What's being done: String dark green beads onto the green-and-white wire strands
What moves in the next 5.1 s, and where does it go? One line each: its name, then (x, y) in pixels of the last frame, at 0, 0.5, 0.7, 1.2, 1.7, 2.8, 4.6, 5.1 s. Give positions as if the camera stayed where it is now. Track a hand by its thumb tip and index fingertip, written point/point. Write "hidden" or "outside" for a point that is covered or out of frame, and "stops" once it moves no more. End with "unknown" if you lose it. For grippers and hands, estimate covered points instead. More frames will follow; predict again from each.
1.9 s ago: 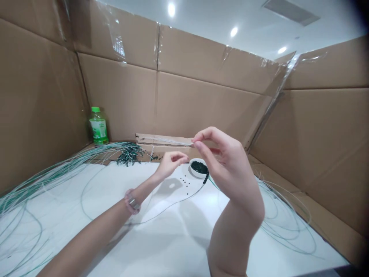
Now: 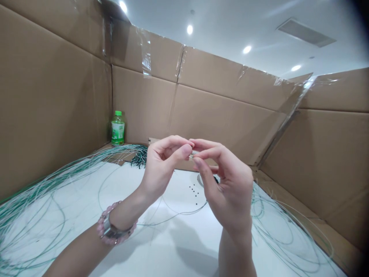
green-and-white wire strand with beads: (206, 202) (206, 203) (206, 203) (206, 202) (206, 203) (208, 203) (227, 195) (233, 198)
left hand: (193, 146)/(192, 149) (192, 149)/(193, 151) (192, 149)/(194, 151) (197, 149)/(198, 151) (196, 152)/(199, 152) (195, 153)/(199, 153) (200, 171)/(200, 170) unknown
right hand: (196, 162)/(195, 164) (196, 162)/(194, 162) (195, 162)/(194, 162) (199, 156)/(199, 156) (200, 158)/(200, 157) (202, 162)/(199, 161) (219, 157)/(219, 161) (220, 159)/(219, 164)

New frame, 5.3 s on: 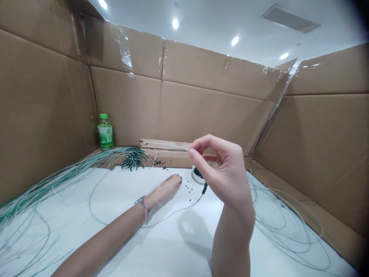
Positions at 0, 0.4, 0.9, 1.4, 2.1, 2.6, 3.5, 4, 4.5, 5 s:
green-and-white wire strand with beads: (204, 191) (188, 192) (173, 211) (174, 212) (174, 212) (175, 213) (177, 212) (177, 208) (181, 207) (179, 218)
dark green bead: hidden (166, 147) (159, 156) (163, 157) (159, 155) (162, 158) (165, 157) (166, 158) hidden hidden
right hand: (191, 153)/(191, 158) (181, 149)/(179, 151) (169, 168)/(164, 170) (173, 168)/(168, 168) (169, 170)/(163, 171) (169, 170)/(163, 170) (175, 168)/(167, 167) (174, 166)/(166, 167) (178, 170)/(169, 170) (180, 172)/(168, 175)

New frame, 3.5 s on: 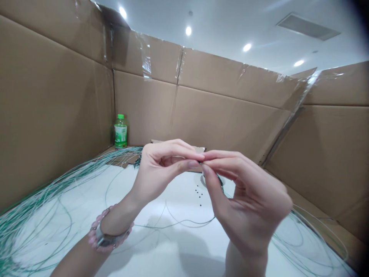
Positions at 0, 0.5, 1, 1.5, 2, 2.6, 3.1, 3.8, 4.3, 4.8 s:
green-and-white wire strand with beads: (214, 216) (214, 213) (218, 212) (218, 223) (219, 220) (220, 210) (213, 197) (228, 198) (242, 201) (232, 193)
left hand: (203, 165)/(206, 160) (203, 162)/(204, 162) (202, 165)/(208, 166) (200, 167)/(210, 166) (198, 167)/(211, 167) (197, 167)/(210, 167) (194, 161)/(196, 163) unknown
right hand: (205, 173)/(204, 172) (204, 171)/(203, 172) (208, 175)/(206, 175) (212, 178)/(206, 180) (210, 175)/(205, 176) (207, 170)/(210, 168) (205, 174)/(202, 173) (215, 162)/(216, 167) (224, 164)/(228, 167) (221, 153)/(223, 158)

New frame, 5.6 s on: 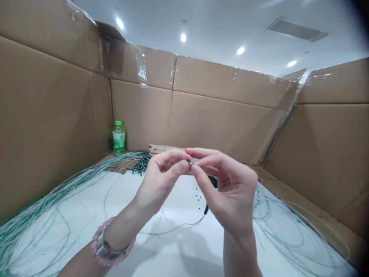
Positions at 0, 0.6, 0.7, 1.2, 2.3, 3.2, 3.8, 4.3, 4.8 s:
green-and-white wire strand with beads: (206, 211) (208, 210) (208, 207) (205, 208) (204, 206) (204, 207) (217, 196) (233, 199) (226, 198)
left hand: (194, 162)/(190, 161) (193, 166)/(192, 165) (193, 166)/(191, 163) (193, 163)/(190, 164) (188, 167)/(191, 167) (185, 166)/(187, 172) (201, 169)/(200, 169) unknown
right hand: (192, 173)/(192, 173) (195, 174)/(193, 175) (195, 174)/(193, 174) (195, 173)/(192, 175) (198, 171)/(191, 171) (198, 177)/(196, 178) (210, 164)/(209, 167) (223, 163)/(221, 168) (218, 160)/(216, 163)

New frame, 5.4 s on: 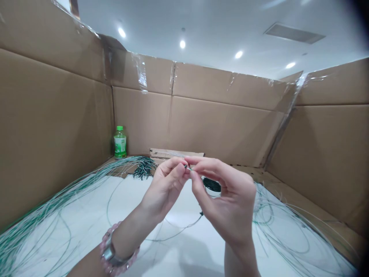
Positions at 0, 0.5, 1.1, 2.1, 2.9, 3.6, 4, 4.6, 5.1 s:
green-and-white wire strand with beads: (202, 213) (205, 216) (206, 217) (202, 220) (197, 210) (199, 211) (195, 207) (188, 202) (191, 197)
left hand: (188, 164)/(186, 166) (190, 168)/(189, 170) (191, 171)/(192, 169) (187, 169)/(182, 166) (186, 170)/(169, 175) (184, 172)/(177, 167) (181, 173)/(182, 169) (180, 169)/(180, 176) (184, 168)/(179, 174)

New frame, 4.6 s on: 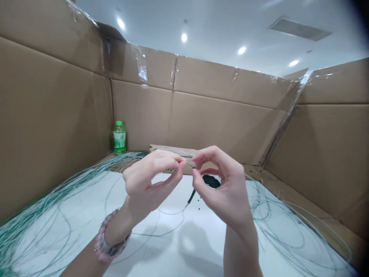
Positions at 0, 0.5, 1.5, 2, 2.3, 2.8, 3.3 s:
green-and-white wire strand with beads: (190, 199) (193, 194) (220, 201) (237, 205) (234, 204) (215, 201) (202, 211)
left hand: (182, 165)/(182, 172) (186, 164)/(182, 170) (197, 160)/(197, 157) (199, 208)/(199, 206) (200, 209)/(200, 211) (189, 161)/(185, 161) (195, 166)/(187, 166)
right hand: (196, 174)/(194, 167) (196, 171)/(196, 178) (210, 169)/(211, 174) (226, 165)/(228, 173) (221, 165)/(223, 172) (206, 167)/(207, 170) (196, 175)/(193, 176)

